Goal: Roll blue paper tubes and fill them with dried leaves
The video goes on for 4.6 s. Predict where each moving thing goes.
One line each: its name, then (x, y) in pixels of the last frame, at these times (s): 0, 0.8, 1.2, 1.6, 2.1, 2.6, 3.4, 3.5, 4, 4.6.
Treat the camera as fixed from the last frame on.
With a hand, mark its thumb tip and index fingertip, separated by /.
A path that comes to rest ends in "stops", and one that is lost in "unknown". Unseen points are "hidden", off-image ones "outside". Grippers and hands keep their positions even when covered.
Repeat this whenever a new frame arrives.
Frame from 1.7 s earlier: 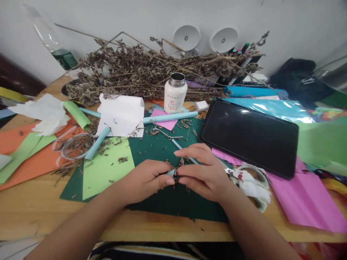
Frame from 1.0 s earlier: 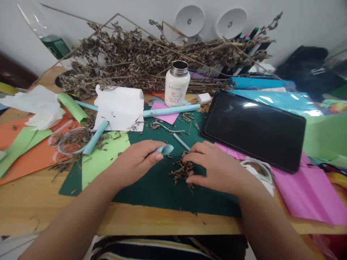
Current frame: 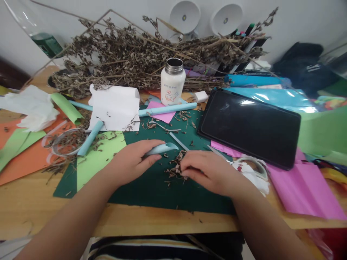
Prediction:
light blue paper tube: (158, 149) (165, 162) (164, 163) (164, 165) (163, 166) (163, 165) (165, 170) (165, 171) (164, 171) (148, 143)
left hand: (160, 157)/(164, 145) (164, 166)/(169, 157) (161, 166)/(167, 156) (161, 169)/(167, 159) (161, 169)/(167, 158) (161, 169)/(168, 158) (163, 175)/(168, 164) (164, 174)/(167, 166) (161, 174)/(166, 166) (146, 153)/(147, 136)
right hand: (182, 171)/(181, 175) (184, 160)/(182, 162) (181, 174)/(174, 170) (179, 169)/(178, 157) (190, 180)/(179, 169) (188, 164)/(183, 164) (184, 170)/(179, 173) (183, 171)/(177, 171) (189, 187)/(177, 180) (196, 159)/(188, 161)

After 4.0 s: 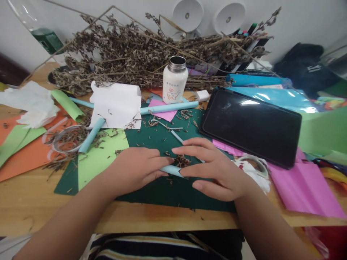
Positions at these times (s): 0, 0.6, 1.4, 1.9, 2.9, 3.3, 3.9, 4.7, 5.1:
light blue paper tube: (167, 169) (151, 141) (159, 151) (161, 156) (166, 165) (166, 165) (166, 165) (164, 165) (163, 159)
small clump of dried leaves: (181, 162) (181, 162) (187, 160) (187, 153) (181, 158) (188, 158) (189, 158) (182, 154) (188, 165)
left hand: (164, 171)/(169, 164) (149, 151)/(150, 133) (151, 149)/(156, 147) (154, 158)/(162, 155) (156, 166)/(168, 165) (156, 166)/(168, 164) (156, 166)/(169, 164) (155, 166)/(167, 163) (154, 162)/(164, 157)
right hand: (193, 184)/(181, 178) (200, 156)/(192, 158) (193, 152)/(186, 153) (189, 156)/(185, 156) (189, 180)/(177, 176) (198, 160)/(191, 149) (203, 165)/(187, 164) (204, 193)/(182, 168) (226, 168)/(201, 154)

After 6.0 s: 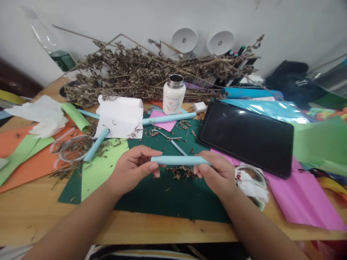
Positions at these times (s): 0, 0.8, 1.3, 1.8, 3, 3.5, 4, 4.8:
light blue paper tube: (179, 160) (180, 166) (180, 165) (191, 148) (187, 152) (183, 152) (195, 142) (188, 158)
left hand: (158, 166)/(160, 156) (158, 174)/(171, 167) (156, 169)/(167, 164) (181, 138)/(192, 137) (173, 151)/(177, 148) (169, 149)/(175, 146) (160, 133)/(156, 140) (178, 158)/(181, 151)
right hand: (197, 167)/(194, 177) (195, 159)/(187, 155) (197, 165)/(185, 157) (194, 159)/(182, 157) (196, 156)/(186, 151) (193, 156)/(184, 154) (207, 148)/(201, 141) (200, 161)/(192, 156)

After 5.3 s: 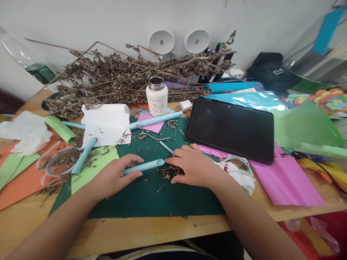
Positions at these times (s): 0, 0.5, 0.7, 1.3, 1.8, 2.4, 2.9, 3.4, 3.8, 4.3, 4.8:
light blue paper tube: (144, 166) (146, 164) (146, 164) (152, 172) (151, 174) (152, 179) (151, 183) (135, 153) (141, 155) (150, 167) (153, 171)
small clump of dried leaves: (171, 171) (166, 167) (169, 165) (167, 159) (163, 160) (163, 160) (163, 160) (166, 160) (164, 162) (181, 153) (165, 160)
left hand: (139, 170)/(141, 161) (142, 169)/(144, 163) (142, 169)/(144, 164) (148, 175)/(151, 169) (145, 179)/(148, 172) (146, 183)/(150, 177) (145, 186)/(148, 180) (128, 159)/(131, 151) (139, 161)/(141, 152) (142, 172)/(147, 164) (145, 175)/(152, 168)
right hand: (173, 181)/(168, 164) (167, 173)/(169, 171) (168, 166)/(169, 166) (171, 162)/(172, 164) (175, 179)/(162, 174) (173, 173)/(165, 172) (171, 196)/(167, 192) (168, 166)/(165, 150) (170, 160)/(167, 161) (179, 150)/(183, 144) (175, 164)/(173, 160)

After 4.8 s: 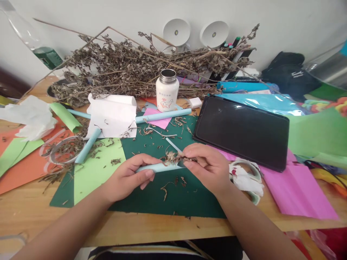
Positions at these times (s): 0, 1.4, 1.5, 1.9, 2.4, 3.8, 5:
light blue paper tube: (159, 168) (159, 167) (155, 164) (152, 162) (154, 163) (154, 168) (157, 163)
small clump of dried leaves: (175, 157) (178, 163) (179, 165) (175, 161) (174, 162) (176, 165) (185, 149)
left hand: (152, 171)/(159, 164) (148, 171)/(156, 165) (148, 169)/(154, 162) (145, 166)/(151, 159) (144, 170)/(153, 159) (146, 173)/(154, 165) (149, 167)/(154, 160)
right hand: (185, 162)/(184, 158) (183, 178)/(173, 176) (194, 168)/(177, 162) (181, 165)/(178, 155) (178, 163)/(179, 159) (178, 183)/(171, 170) (186, 150)/(186, 148)

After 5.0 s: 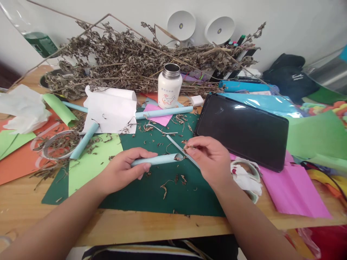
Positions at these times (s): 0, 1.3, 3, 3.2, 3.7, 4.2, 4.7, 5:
light blue paper tube: (157, 160) (153, 160) (130, 130) (128, 119) (158, 123) (157, 159) stops
small clump of dried leaves: (187, 147) (176, 158) (164, 156) (165, 158) (177, 154) (182, 159) (185, 159) (181, 156)
left hand: (150, 164)/(154, 158) (146, 164)/(152, 158) (128, 137)/(130, 129) (127, 130)/(126, 122) (153, 130)/(156, 122) (151, 164)/(158, 157) (150, 165)/(157, 158) (148, 163)/(156, 156)
right hand: (189, 148)/(189, 145) (179, 171)/(175, 163) (185, 186)/(182, 178) (165, 183)/(161, 164) (177, 152)/(173, 154) (184, 156)/(181, 158) (183, 159)/(180, 161) (199, 154)/(186, 154)

